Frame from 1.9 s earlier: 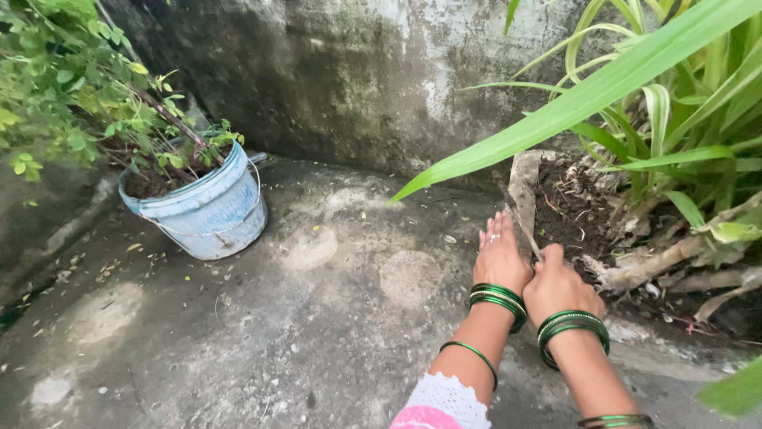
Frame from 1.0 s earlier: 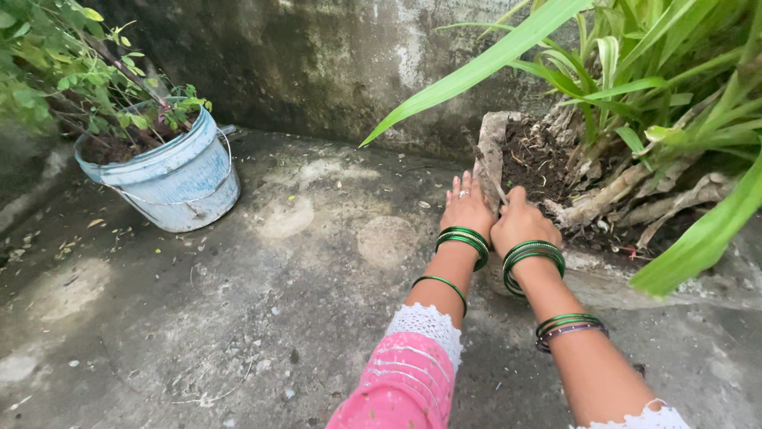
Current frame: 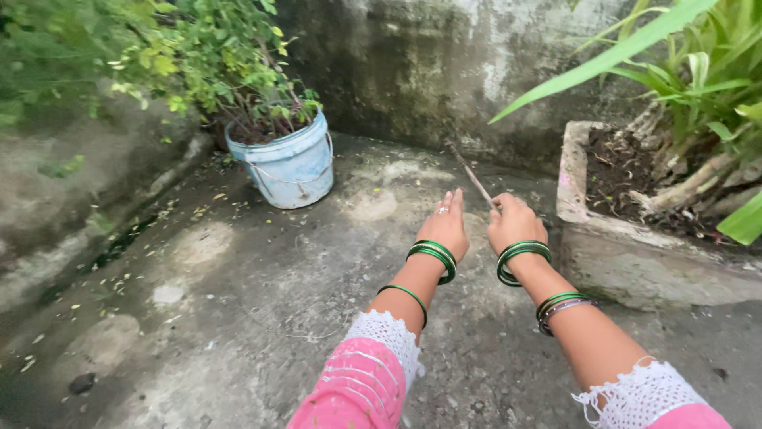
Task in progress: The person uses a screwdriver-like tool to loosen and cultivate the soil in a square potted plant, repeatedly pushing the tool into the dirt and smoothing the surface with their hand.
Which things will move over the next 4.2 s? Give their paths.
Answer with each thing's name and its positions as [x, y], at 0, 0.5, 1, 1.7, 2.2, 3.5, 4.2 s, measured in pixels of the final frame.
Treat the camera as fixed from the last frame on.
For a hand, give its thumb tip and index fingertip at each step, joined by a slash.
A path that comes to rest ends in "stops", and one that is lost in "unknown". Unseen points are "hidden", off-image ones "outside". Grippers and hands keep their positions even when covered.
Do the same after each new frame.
long screwdriver with yellow handle: [488, 199] [324, 211] [241, 252] [188, 284] [147, 313] [113, 341] [99, 358]
left hand: [458, 223]/[456, 189] [315, 235]/[308, 203] [236, 290]/[228, 255] [182, 319]/[181, 291] [127, 348]/[131, 329] [12, 424]/outside [20, 414]/outside
right hand: [494, 214]/[497, 205] [330, 217]/[332, 207] [245, 259]/[246, 250] [188, 289]/[197, 284] [142, 324]/[165, 315] [92, 366]/[145, 339] [56, 399]/[118, 362]

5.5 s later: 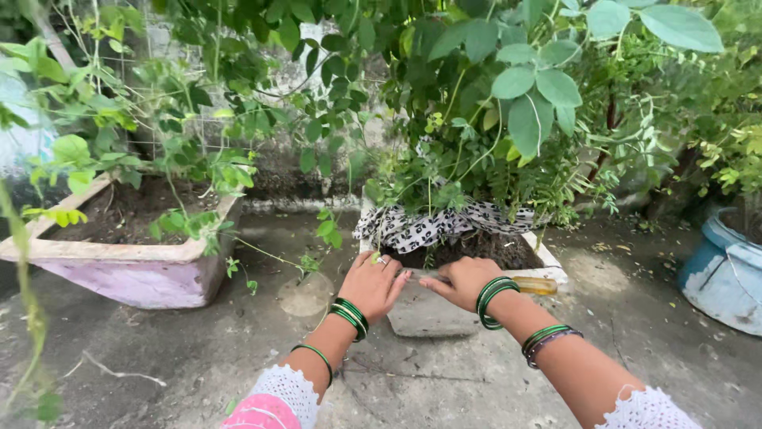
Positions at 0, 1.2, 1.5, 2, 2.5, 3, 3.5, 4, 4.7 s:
long screwdriver with yellow handle: [458, 280] [344, 295] [310, 295] [277, 293] [245, 286] [217, 262] hidden hidden hidden
left hand: [406, 277]/[396, 271] [288, 265]/[279, 277] [252, 264]/[244, 280] [229, 271]/[223, 288] [217, 255]/[211, 276] [191, 254]/[186, 267] [191, 260]/[176, 249] [197, 267]/[185, 252] [204, 263]/[191, 238]
right hand: [423, 284]/[445, 287] [297, 300]/[327, 298] [263, 301]/[296, 295] [233, 299]/[267, 298] [226, 293]/[255, 292] [212, 266]/[230, 260] [203, 251]/[211, 247] [210, 268]/[217, 267] [212, 257]/[210, 252]

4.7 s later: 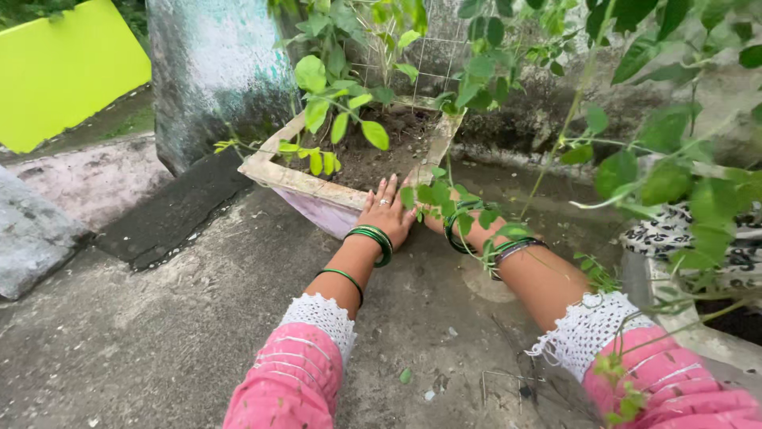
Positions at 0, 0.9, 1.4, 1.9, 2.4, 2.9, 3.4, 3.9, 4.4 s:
long screwdriver with yellow handle: hidden [480, 228] [456, 226] [444, 199] [479, 135] [455, 134] [473, 163] [470, 225] [463, 210]
left hand: [415, 210]/[405, 178] [415, 222]/[406, 191] [412, 216]/[403, 191] [406, 220]/[391, 171] [408, 223]/[379, 162] [410, 224]/[384, 169] [421, 219]/[406, 168] [419, 218]/[419, 176] [403, 184]/[407, 157]
right hand: [425, 206]/[421, 199] [425, 211]/[444, 190] [415, 210]/[441, 209] [407, 199]/[428, 191] [460, 152]/[477, 139] [444, 153]/[452, 145] [443, 181]/[455, 174] [441, 219]/[443, 215] [431, 201]/[435, 196]

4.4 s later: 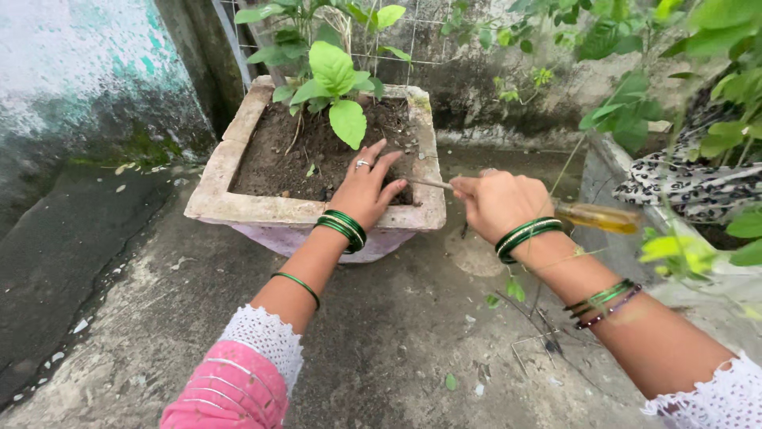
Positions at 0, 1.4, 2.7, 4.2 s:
long screwdriver with yellow handle: [500, 199] [482, 187] [492, 136] [457, 128]
left hand: [403, 183]/[398, 151] [386, 167]/[369, 138] [379, 177]/[374, 157] [381, 185]/[383, 180]
right hand: [462, 197]/[458, 190] [461, 183]/[453, 175] [466, 158]/[461, 150] [424, 173]/[422, 154]

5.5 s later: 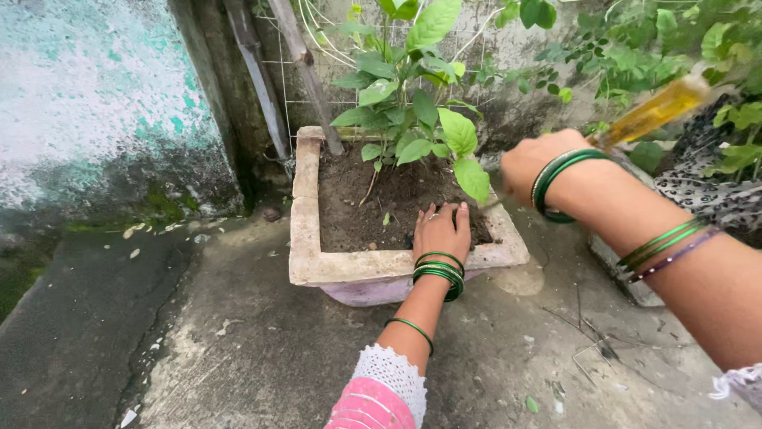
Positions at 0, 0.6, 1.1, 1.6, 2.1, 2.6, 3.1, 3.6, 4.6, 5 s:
long screwdriver with yellow handle: [554, 167] [529, 193] [528, 228] [533, 245] [541, 207] [499, 247] [475, 242] [494, 217] [466, 224] [458, 260]
left hand: [463, 205]/[456, 206] [445, 204]/[444, 216] [428, 218]/[428, 209] [436, 219]/[430, 191] [400, 206]/[396, 203] [389, 208]/[355, 196] [376, 201]/[351, 192] [380, 200]/[357, 202] [363, 196]/[341, 195] [359, 197]/[346, 195]
right hand: [514, 190]/[525, 182] [487, 227]/[492, 217] [493, 244]/[492, 241] [506, 242]/[499, 228] [506, 226]/[488, 221] [457, 250]/[450, 240] [461, 243]/[458, 232] [456, 239]/[452, 242] [433, 246]/[435, 240] [426, 255]/[416, 247]

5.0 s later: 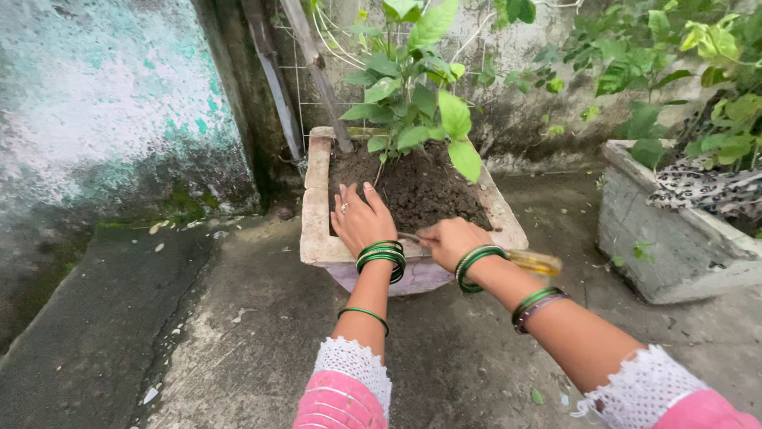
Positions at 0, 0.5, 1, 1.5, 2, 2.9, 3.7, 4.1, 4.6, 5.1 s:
long screwdriver with yellow handle: [458, 248] [508, 220] [416, 230] [464, 230] [489, 222] [579, 177] [550, 244] [553, 214] [581, 174] [569, 183]
left hand: [367, 187]/[354, 187] [326, 193]/[319, 187] [311, 196]/[303, 195] [331, 188]/[329, 179] [396, 204]/[393, 208] [415, 219]/[396, 184] [436, 234]/[413, 187] [440, 236]/[416, 188] [440, 235]/[416, 185] [438, 230]/[415, 186]
right hand: [429, 242]/[419, 235] [467, 221]/[462, 213] [388, 238]/[392, 238] [437, 222]/[433, 214] [445, 221]/[442, 217] [542, 183]/[547, 189] [515, 233]/[520, 235] [514, 215]/[513, 213] [550, 191]/[550, 187] [528, 205]/[536, 197]

